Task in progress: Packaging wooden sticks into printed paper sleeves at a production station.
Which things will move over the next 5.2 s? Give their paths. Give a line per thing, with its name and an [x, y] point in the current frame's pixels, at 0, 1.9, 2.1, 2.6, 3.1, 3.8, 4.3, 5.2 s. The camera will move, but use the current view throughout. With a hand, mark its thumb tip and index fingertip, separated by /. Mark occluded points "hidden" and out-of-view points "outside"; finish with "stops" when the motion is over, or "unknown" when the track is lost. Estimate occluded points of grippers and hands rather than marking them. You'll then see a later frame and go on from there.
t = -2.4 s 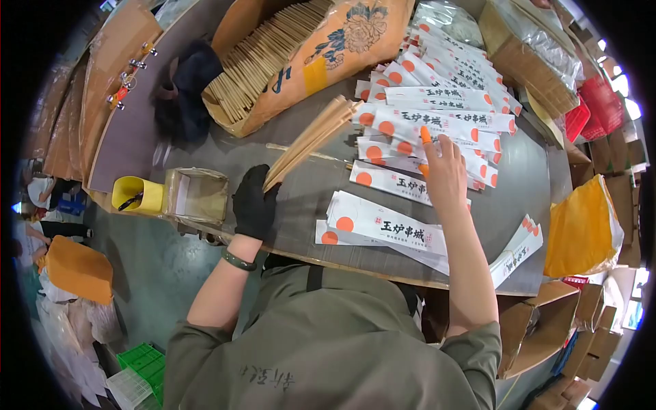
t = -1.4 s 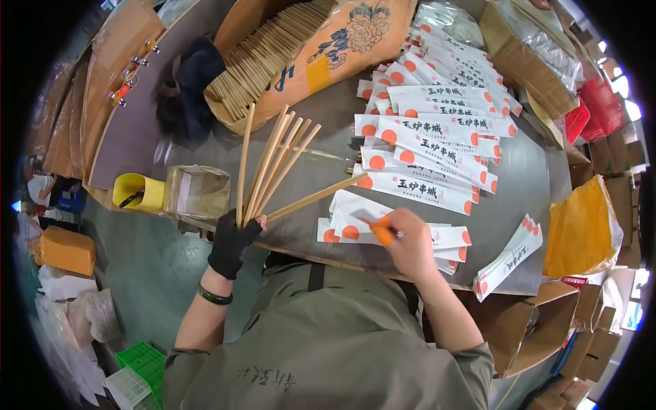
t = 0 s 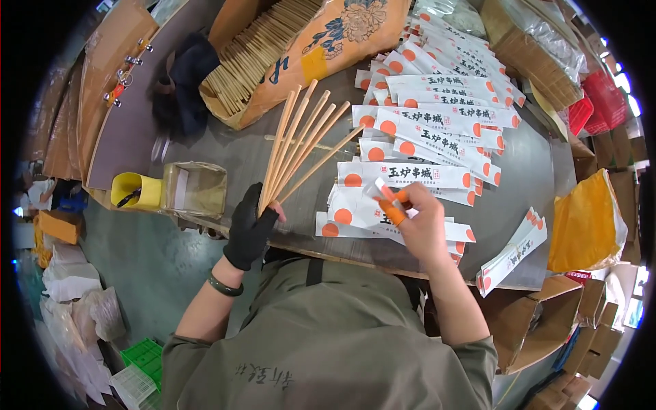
small bunch of wooden sticks: [295, 152] [291, 163] [289, 167] [286, 171] [276, 164] [291, 188] [287, 125] [305, 195]
printed paper sleeve: hidden [372, 211] [395, 195] [388, 200] [403, 219] [416, 211] [412, 152] [412, 152]
printed paper sleeve: hidden hidden hidden hidden hidden hidden [378, 206] [417, 215]
left hand: [274, 206]/[279, 205] [270, 209]/[272, 204] [262, 213]/[265, 209] [258, 217]/[259, 211] [252, 209]/[254, 204] [265, 221]/[267, 205] [279, 169]/[284, 171] [261, 217]/[259, 215]
right hand: [385, 206]/[396, 207] [373, 223]/[378, 215] [386, 208]/[403, 212] [377, 213]/[400, 215] [370, 226]/[374, 221] [369, 224]/[372, 215] [370, 237]/[362, 220] [386, 216]/[394, 213]

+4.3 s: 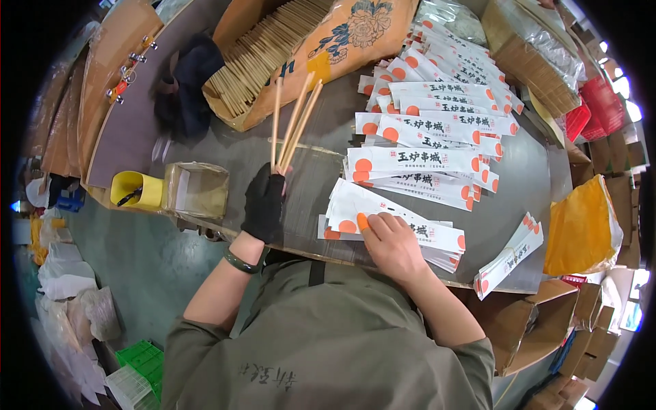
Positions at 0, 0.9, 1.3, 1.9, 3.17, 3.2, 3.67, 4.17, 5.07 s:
small bunch of wooden sticks: [291, 128] [308, 198] [289, 117] [294, 188] hidden hidden hidden hidden hidden
large bunch of wooden sticks: hidden hidden hidden hidden hidden hidden hidden [299, 144] [279, 130]
pile of filled paper sleeves: [441, 111] [441, 111] [441, 111] [441, 111] [448, 100] [448, 102] [443, 105] stops
printed paper sleeve: [379, 210] [419, 219] [408, 172] [413, 160] hidden hidden hidden hidden hidden
left hand: [282, 172]/[287, 174] [265, 219]/[263, 217] [288, 164]/[296, 169] [265, 216]/[266, 210] [276, 69]/[257, 79] [284, 66]/[263, 78] [239, 72]/[253, 76] [280, 150]/[298, 126] [314, 205]/[324, 190]
right hand: [371, 240]/[364, 224] [388, 220]/[396, 217] [376, 214]/[381, 193] [385, 208]/[396, 210] [437, 140]/[442, 117] [429, 145]/[436, 124] [413, 200]/[416, 185] [269, 167]/[308, 90] [369, 239]/[369, 224]

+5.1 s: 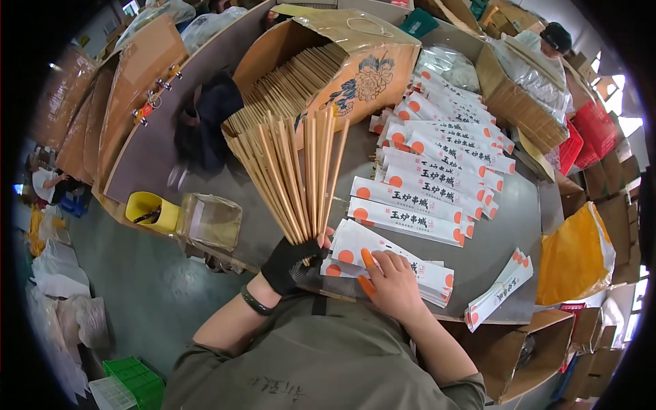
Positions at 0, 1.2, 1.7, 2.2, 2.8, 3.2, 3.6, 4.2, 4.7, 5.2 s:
large bunch of wooden sticks: [292, 174] [276, 206] [286, 149] [281, 170] [313, 210] [289, 162] [272, 178] [295, 194] [300, 162] [275, 183]
printed paper sleeve: [390, 254] [399, 239] [387, 228] [414, 222] stops
printed paper sleeve: hidden hidden hidden [398, 267] [411, 251] [417, 207] [417, 207] [417, 207] hidden hidden
printed paper sleeve: hidden hidden hidden hidden hidden [394, 262] [387, 259] [408, 253] [400, 208] [400, 208]
printed paper sleeve: hidden hidden hidden hidden hidden hidden hidden hidden [395, 263] [389, 237]
left hand: [320, 244]/[329, 231] [273, 252]/[267, 235] [326, 214]/[327, 213] [292, 226]/[288, 221] [281, 237]/[271, 216] [300, 216]/[294, 209] [275, 229]/[271, 222] [274, 236]/[267, 219] [307, 218]/[300, 210] [276, 238]/[268, 228]
right hand: [368, 277]/[369, 263] [394, 251]/[407, 256] [375, 245]/[377, 225] [366, 268]/[367, 261] [380, 254]/[381, 246] [363, 272]/[363, 261] [375, 259]/[380, 252] [379, 257]/[385, 251] [366, 275]/[362, 258] [383, 252]/[394, 251]

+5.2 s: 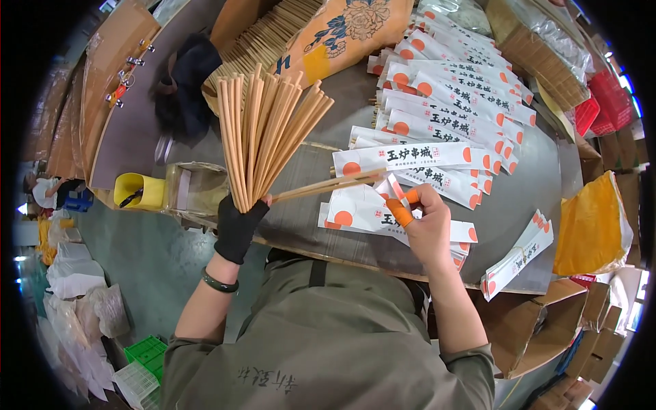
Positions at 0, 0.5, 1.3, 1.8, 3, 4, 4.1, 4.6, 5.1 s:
large bunch of wooden sticks: [261, 138] [293, 104] [269, 139] [277, 141] [278, 137] [296, 147] [285, 114] [268, 111] [262, 140]
printed paper sleeve: [394, 191] [413, 194] [418, 161] [418, 161] hidden hidden hidden hidden hidden
printed paper sleeve: hidden hidden [400, 187] [418, 203] hidden hidden hidden hidden hidden
printed paper sleeve: hidden hidden hidden hidden [405, 183] [425, 211] [427, 201] [417, 155] [417, 155]
printed paper sleeve: hidden hidden hidden hidden hidden hidden hidden [403, 220] [396, 184]
left hand: [266, 199]/[258, 189] [316, 184]/[324, 182] [272, 198]/[263, 186] [260, 196]/[251, 179] [276, 203]/[269, 185] [274, 199]/[268, 183] [301, 188]/[301, 179] [288, 172]/[283, 169] [265, 199]/[261, 191]
right hand: [388, 208]/[400, 208] [356, 208]/[356, 196] [396, 198]/[405, 199] [397, 208]/[403, 200] [400, 194]/[411, 193] [391, 215]/[393, 206] [369, 211]/[367, 199] [370, 232]/[368, 218] [398, 202]/[407, 202]

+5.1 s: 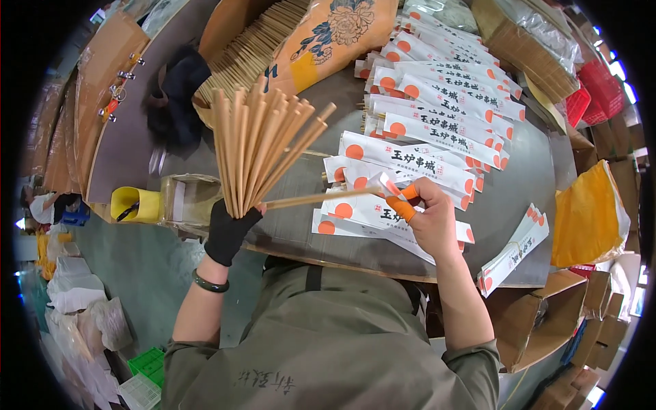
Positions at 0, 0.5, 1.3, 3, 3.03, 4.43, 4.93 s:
large bunch of wooden sticks: [256, 149] [275, 154] [272, 131] [272, 142] [274, 145] [281, 129] [268, 140]
printed paper sleeve: [390, 188] [421, 211] [415, 169] hidden hidden hidden hidden
printed paper sleeve: hidden hidden [405, 227] [431, 167] [431, 167] hidden hidden
printed paper sleeve: hidden hidden hidden [399, 193] [399, 193] [421, 161] [421, 161]
printed paper sleeve: hidden hidden hidden hidden hidden [401, 219] [385, 195]
left hand: [261, 206]/[256, 199] [259, 207]/[253, 196] [281, 187]/[276, 180] [272, 203]/[265, 196] [271, 206]/[264, 197] [291, 183]/[290, 182] [276, 203]/[272, 197]
right hand: [392, 205]/[401, 205] [394, 217]/[396, 207] [365, 230]/[364, 220] [391, 207]/[400, 206] [392, 207]/[401, 206] [367, 231]/[363, 216] [379, 209]/[389, 207]

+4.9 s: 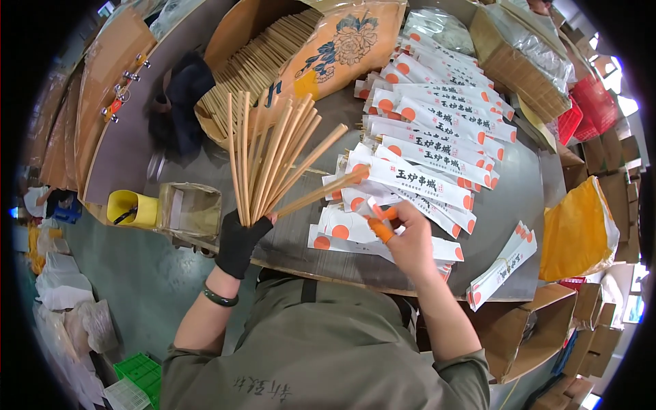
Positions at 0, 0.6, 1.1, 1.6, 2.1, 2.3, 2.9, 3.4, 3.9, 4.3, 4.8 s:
large bunch of wooden sticks: [264, 156] [275, 172] [304, 131] [275, 148] [277, 172] [278, 181] [309, 148] [310, 158] [278, 165] [272, 170] [263, 172]
printed paper sleeve: [376, 212] [400, 233] [404, 229] [406, 189] [406, 189] [406, 189] hidden hidden hidden hidden hidden
printed paper sleeve: hidden hidden hidden [396, 242] [386, 216] [398, 232] hidden hidden hidden hidden hidden
printed paper sleeve: hidden hidden hidden hidden hidden hidden [385, 230] [386, 241] [391, 242] [368, 220] [384, 213]
left hand: [271, 218]/[267, 212] [253, 227]/[248, 217] [317, 203]/[318, 189] [280, 205]/[275, 203] [260, 220]/[252, 207] [258, 223]/[248, 205] [307, 209]/[311, 205] [303, 215]/[298, 213] [268, 219]/[269, 220] [266, 224]/[262, 219] [251, 227]/[250, 220]
right hand: [370, 226]/[380, 224] [378, 237]/[383, 230] [339, 236]/[342, 223] [360, 249]/[359, 239] [383, 227]/[393, 228] [384, 238]/[389, 232] [418, 183]/[410, 154] [354, 262]/[342, 235] [356, 255]/[357, 247] [366, 231]/[381, 233] [383, 222]/[394, 226]

